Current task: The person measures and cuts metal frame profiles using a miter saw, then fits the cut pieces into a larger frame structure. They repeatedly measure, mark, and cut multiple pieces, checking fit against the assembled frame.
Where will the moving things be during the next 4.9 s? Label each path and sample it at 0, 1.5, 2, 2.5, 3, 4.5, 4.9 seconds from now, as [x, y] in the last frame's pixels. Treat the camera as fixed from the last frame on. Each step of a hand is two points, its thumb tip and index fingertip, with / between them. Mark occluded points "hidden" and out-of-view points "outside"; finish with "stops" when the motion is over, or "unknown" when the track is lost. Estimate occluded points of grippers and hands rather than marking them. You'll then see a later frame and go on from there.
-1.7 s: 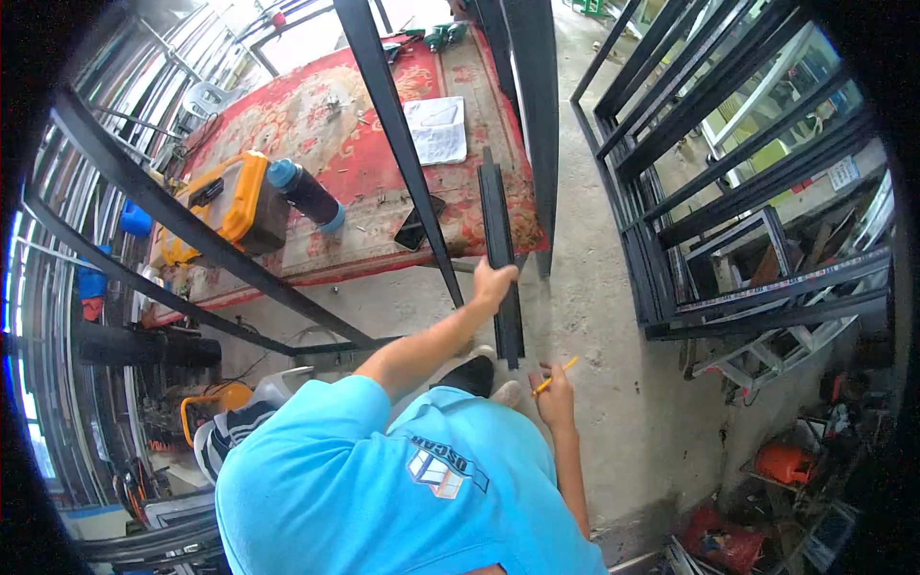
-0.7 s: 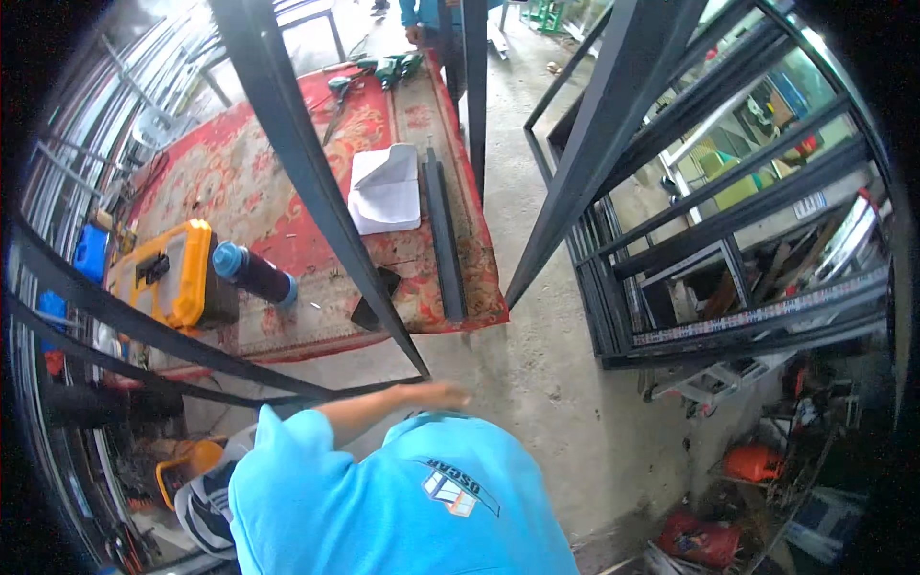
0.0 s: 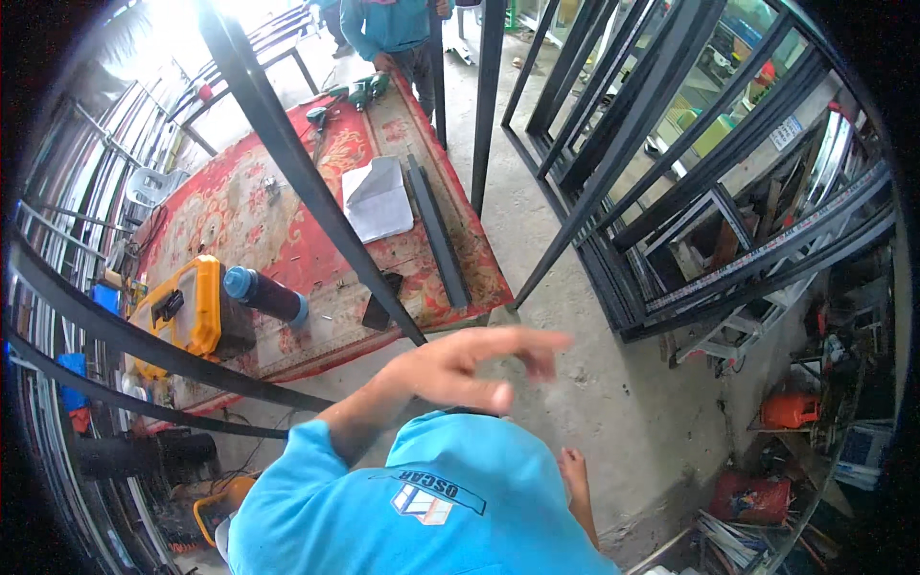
left hand: [510, 400]/[565, 349] [376, 443]/[372, 448] [398, 413]/[396, 415] [446, 417]/[443, 419] [484, 395]/[479, 393] [597, 421]/[593, 416] [599, 413]/[592, 410]
right hand: [560, 447]/[559, 449] [556, 474]/[550, 480] [577, 384]/[590, 375] [544, 434]/[546, 434] [578, 490]/[571, 492] [528, 551]/[526, 547] [622, 569]/[619, 566]

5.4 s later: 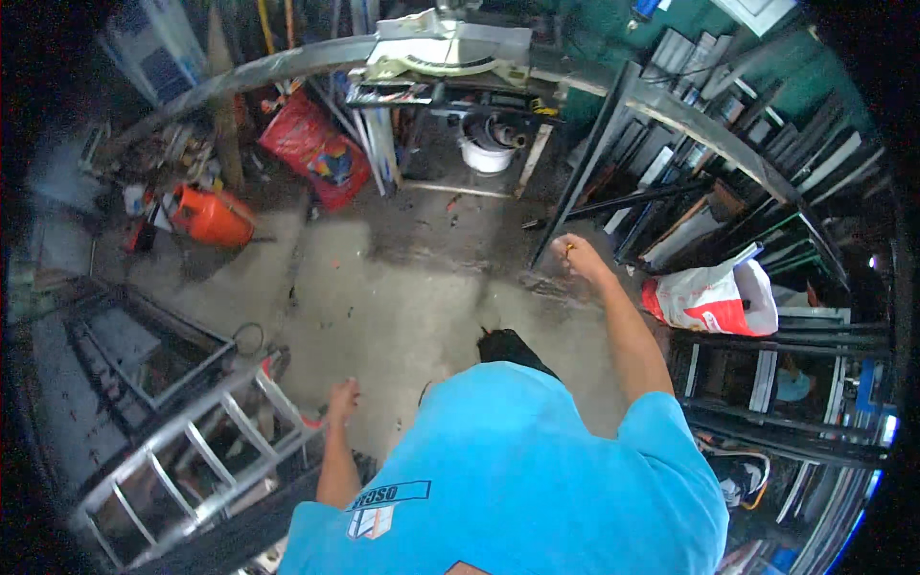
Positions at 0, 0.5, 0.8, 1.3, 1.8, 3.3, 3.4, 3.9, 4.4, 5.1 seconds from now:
yellow pencil: [566, 252] [626, 165] [629, 153] [444, 51] [599, 73] [524, 56] [520, 53] [552, 105] [562, 64] hidden
long dark metal profile: [589, 158] [594, 158] [597, 156] [412, 55] [379, 58] [434, 72] [444, 69] stops
yellow and black tape measure: [543, 106] [543, 106] [543, 106] [543, 106] [543, 106] [543, 106] [543, 106] [543, 106] [534, 72] [492, 44]
left hand: [352, 378]/[355, 382] [400, 243]/[398, 243] [420, 165]/[421, 164] [417, 54]/[448, 70] [325, 39]/[364, 40] [302, 67]/[328, 69] [313, 58]/[335, 70] [365, 53]/[370, 67] [464, 51]/[469, 69] [363, 46]/[365, 53]
right hand: [557, 245]/[554, 246] [599, 146]/[610, 151] [605, 149]/[613, 154] [439, 67]/[438, 48] [572, 76]/[583, 76] [515, 66]/[512, 55] [511, 65]/[509, 55] [539, 111]/[544, 101] [531, 83]/[537, 71] [500, 72]/[509, 58]

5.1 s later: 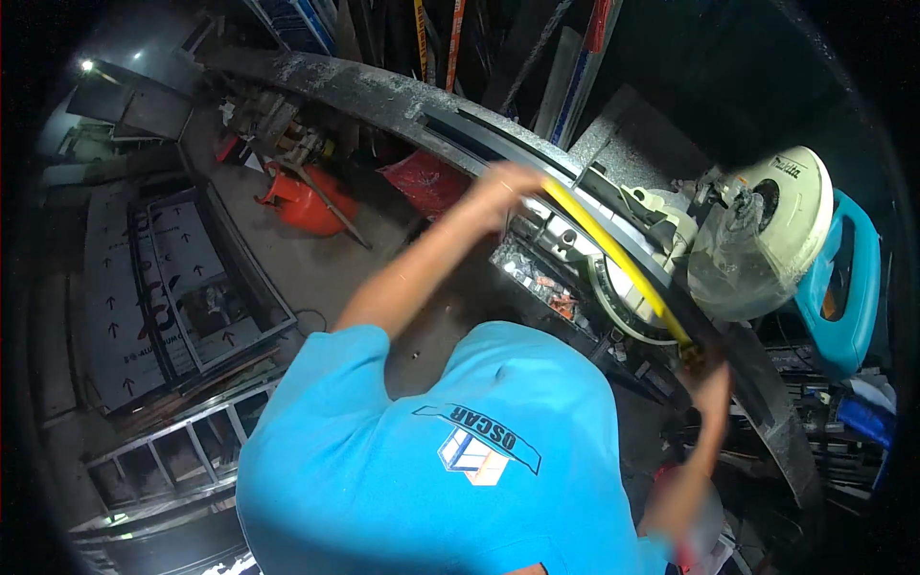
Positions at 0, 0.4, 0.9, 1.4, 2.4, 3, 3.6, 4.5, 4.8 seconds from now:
yellow pencil: hidden hidden hidden hidden [673, 304] [669, 300] [669, 300] [670, 299] [704, 358]
yellow and black tape measure: [693, 356] [730, 345] [727, 329] [733, 337] stops
left hand: [546, 180]/[545, 182] [425, 106]/[423, 110] [560, 184]/[562, 170] [603, 220]/[603, 206] [608, 224]/[601, 212] stops
right hand: [676, 363]/[700, 339] [716, 350]/[738, 324] [710, 335]/[730, 315] [724, 329]/[731, 326] [660, 292]/[658, 280] [652, 273]/[652, 271] [652, 275]/[655, 275] [651, 272]/[653, 273] [690, 312]/[688, 305]

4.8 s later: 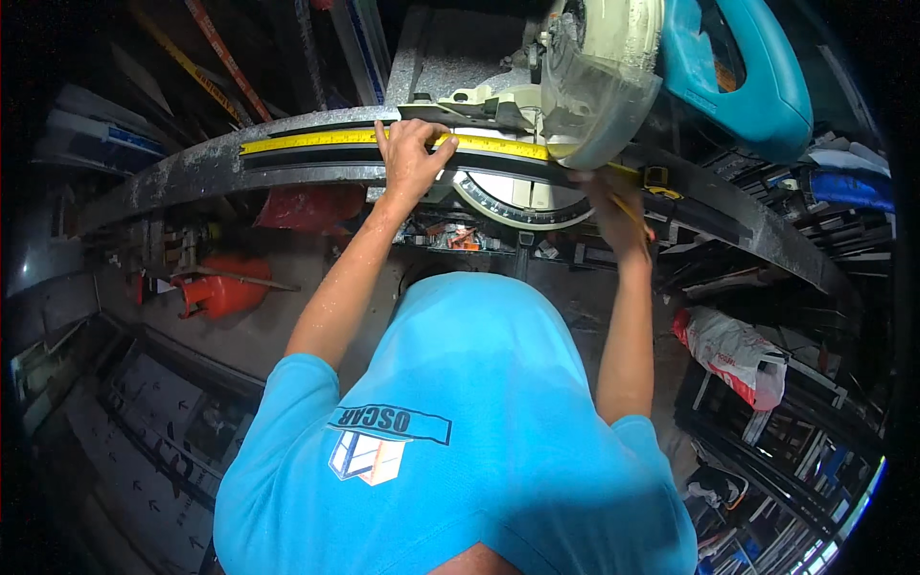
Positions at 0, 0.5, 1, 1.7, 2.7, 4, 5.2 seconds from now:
yellow pencil: [630, 213] [646, 193] [673, 269] [620, 266] [431, 472] hidden hidden
yellow and black tape measure: [655, 178] [657, 187] [669, 264] [637, 269] [642, 285] stops
left hand: [455, 143]/[445, 136] [444, 141]/[434, 137] [559, 297]/[568, 280] [522, 297]/[530, 285] [483, 314]/[488, 307] [494, 328]/[493, 320] [489, 335]/[490, 327]
right hand: [587, 176]/[582, 170] [643, 167]/[668, 149] [657, 254]/[677, 246] [622, 256]/[652, 241] [438, 465]/[433, 471] outside [411, 502]/[402, 492]

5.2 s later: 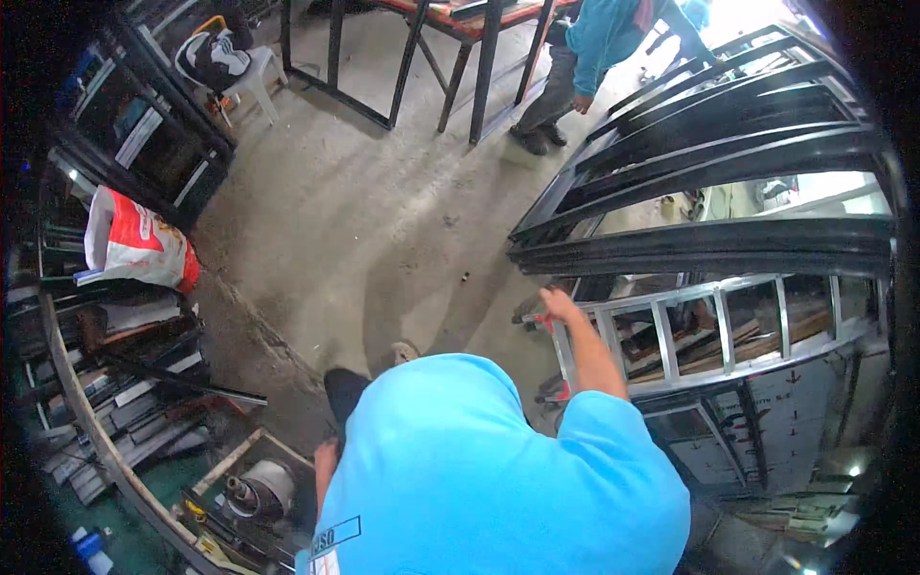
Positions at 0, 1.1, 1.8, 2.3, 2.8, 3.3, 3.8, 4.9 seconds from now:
yellow pencil: hidden [636, 112] [582, 143] [547, 165] [676, 141] [650, 153] hidden hidden
left hand: [337, 444]/[336, 444] [348, 207]/[349, 214] [357, 244]/[354, 249] [404, 138]/[400, 145] [414, 135]/[408, 141] [450, 119]/[446, 124] [419, 112]/[415, 114] [336, 164]/[336, 166]
right hand: [538, 291]/[542, 299] [625, 117]/[630, 115] [508, 306]/[511, 321] [519, 168]/[545, 160] [673, 129]/[680, 139] [648, 141]/[656, 148] [368, 250]/[365, 258] [389, 313]/[381, 314]

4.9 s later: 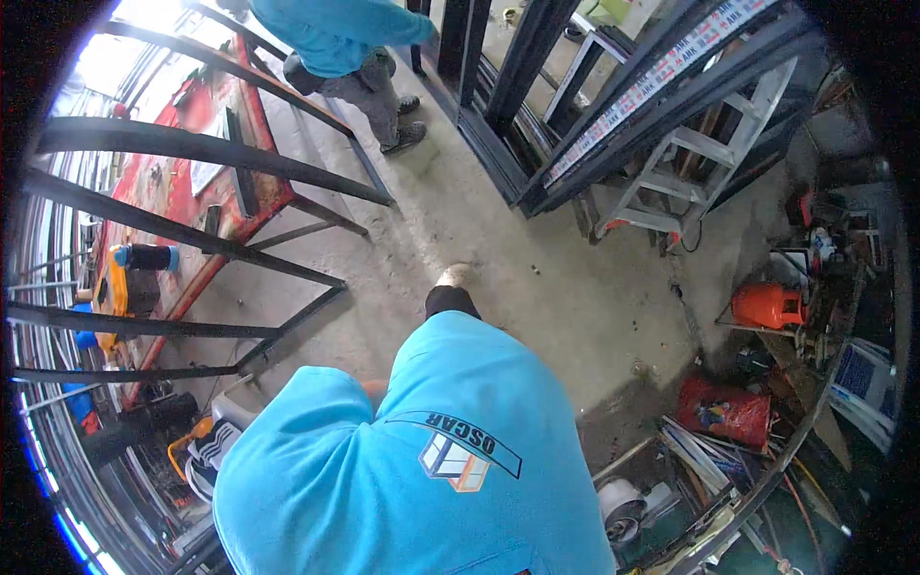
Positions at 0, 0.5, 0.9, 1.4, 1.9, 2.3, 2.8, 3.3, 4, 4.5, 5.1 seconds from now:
yellow pencil: hidden hidden hidden hidden hidden [637, 550] [659, 565] [656, 563] hidden hidden outside
long dark metal profile: hidden hidden [685, 559] [685, 559] [685, 559] [685, 559] [697, 543] [693, 534] [698, 538] stops
left hand: [399, 379]/[397, 377] [483, 268]/[484, 264] [559, 372]/[560, 368] [817, 481]/[778, 549] [808, 502]/[772, 534] [730, 523]/[732, 529] [740, 501]/[744, 510] [732, 503]/[734, 506] [720, 517]/[724, 521] stops
right hand: [572, 385]/[565, 388] [550, 411]/[540, 407] [493, 429]/[489, 429] [541, 429]/[536, 428] [618, 469]/[615, 465] [648, 544]/[647, 545] [664, 572]/[659, 573] [658, 570]/[654, 572] outside outside outside

